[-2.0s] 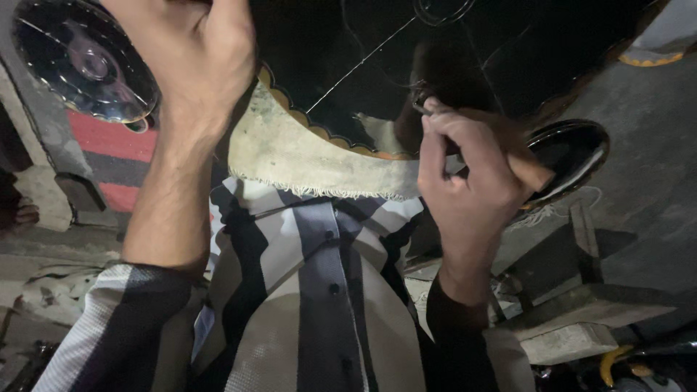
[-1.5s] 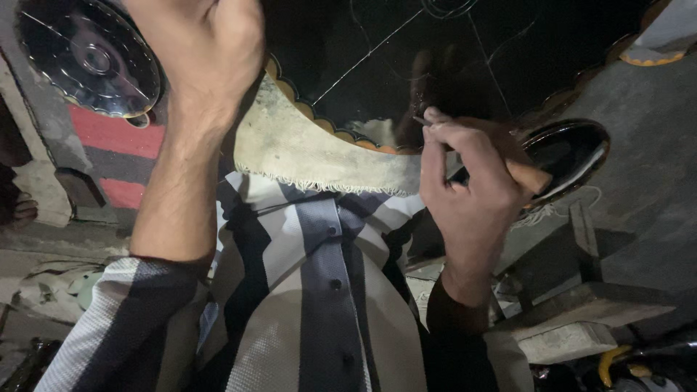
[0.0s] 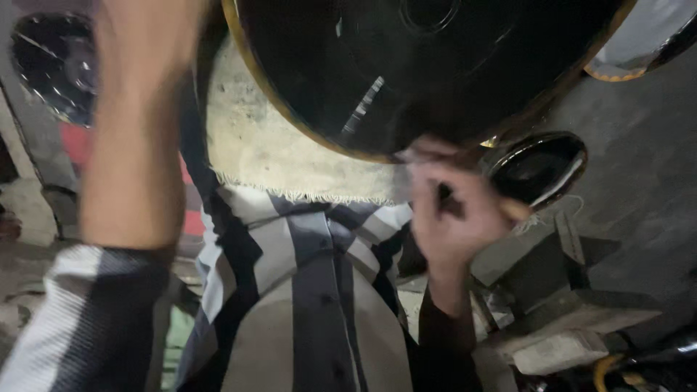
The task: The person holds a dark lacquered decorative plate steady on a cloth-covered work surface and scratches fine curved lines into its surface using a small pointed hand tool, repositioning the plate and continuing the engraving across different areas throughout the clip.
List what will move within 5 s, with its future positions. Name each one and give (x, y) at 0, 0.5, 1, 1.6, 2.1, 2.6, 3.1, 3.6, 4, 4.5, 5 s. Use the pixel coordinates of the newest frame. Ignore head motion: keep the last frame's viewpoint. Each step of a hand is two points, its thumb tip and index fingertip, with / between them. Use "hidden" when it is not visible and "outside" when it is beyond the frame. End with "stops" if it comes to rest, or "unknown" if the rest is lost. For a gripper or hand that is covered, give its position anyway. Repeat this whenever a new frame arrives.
large black lacquered plate with gold scalloped rim: hidden (422, 40) (423, 45) (425, 50) (423, 56) (424, 57) (425, 60) (423, 52) (419, 49) (419, 36) (398, 48)
wooden-handled engraving tool: (466, 187) (513, 181) (489, 160) (463, 148) (466, 146) (464, 149) (462, 157) (455, 163) (446, 172) (476, 201) hidden
right hand: (418, 161)/(428, 157) (482, 150)/(498, 148) (437, 136)/(451, 134) (419, 113)/(427, 113) (416, 115)/(420, 121) (415, 120)/(419, 126) (411, 134)/(416, 133) (408, 137)/(410, 135) (401, 151)/(400, 150) (425, 174)/(434, 172) outside/(369, 381)

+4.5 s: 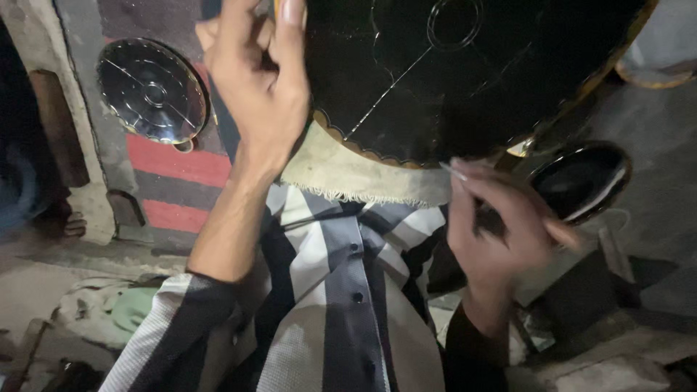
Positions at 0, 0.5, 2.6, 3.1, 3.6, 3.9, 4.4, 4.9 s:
large black lacquered plate with gold scalloped rim: (455, 46) (434, 58) outside outside outside outside outside outside
wooden-handled engraving tool: (512, 203) hidden hidden (549, 36) (557, 45) (571, 66) (562, 89) (553, 111)
left hand: (293, 4)/(283, 7) (279, 54)/(254, 35) unknown
right hand: (459, 177)/(469, 174) (402, 391)/(404, 374) outside (474, 32)/(500, 23) (490, 33)/(514, 25) (501, 59)/(514, 53) (498, 303)/(474, 298) (482, 108)/(489, 95)

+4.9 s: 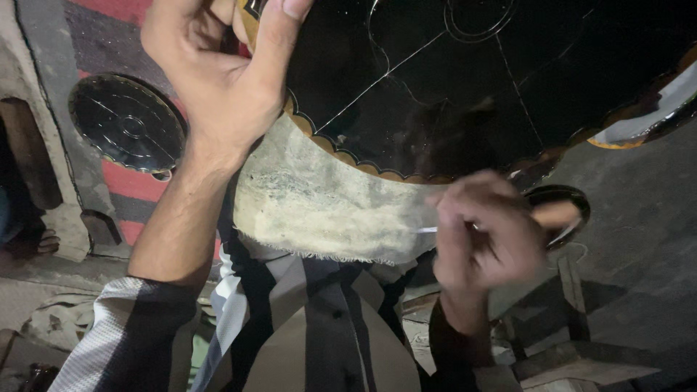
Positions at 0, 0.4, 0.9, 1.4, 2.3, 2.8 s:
large black lacquered plate with gold scalloped rim: (479, 46) (481, 46) (481, 53) (474, 59) (469, 62) (468, 62)
wooden-handled engraving tool: (501, 221) (456, 159) (462, 191) (471, 210) (509, 171) (488, 206)
left hand: outside/(261, 19) outside/(270, 25) outside/(267, 31) outside/(253, 27) outside/(240, 19) outside/(241, 26)
right hand: (442, 205)/(448, 196) (414, 149)/(413, 106) (415, 174)/(410, 145) (433, 191)/(422, 171) (468, 161)/(478, 121) (438, 176)/(447, 155)

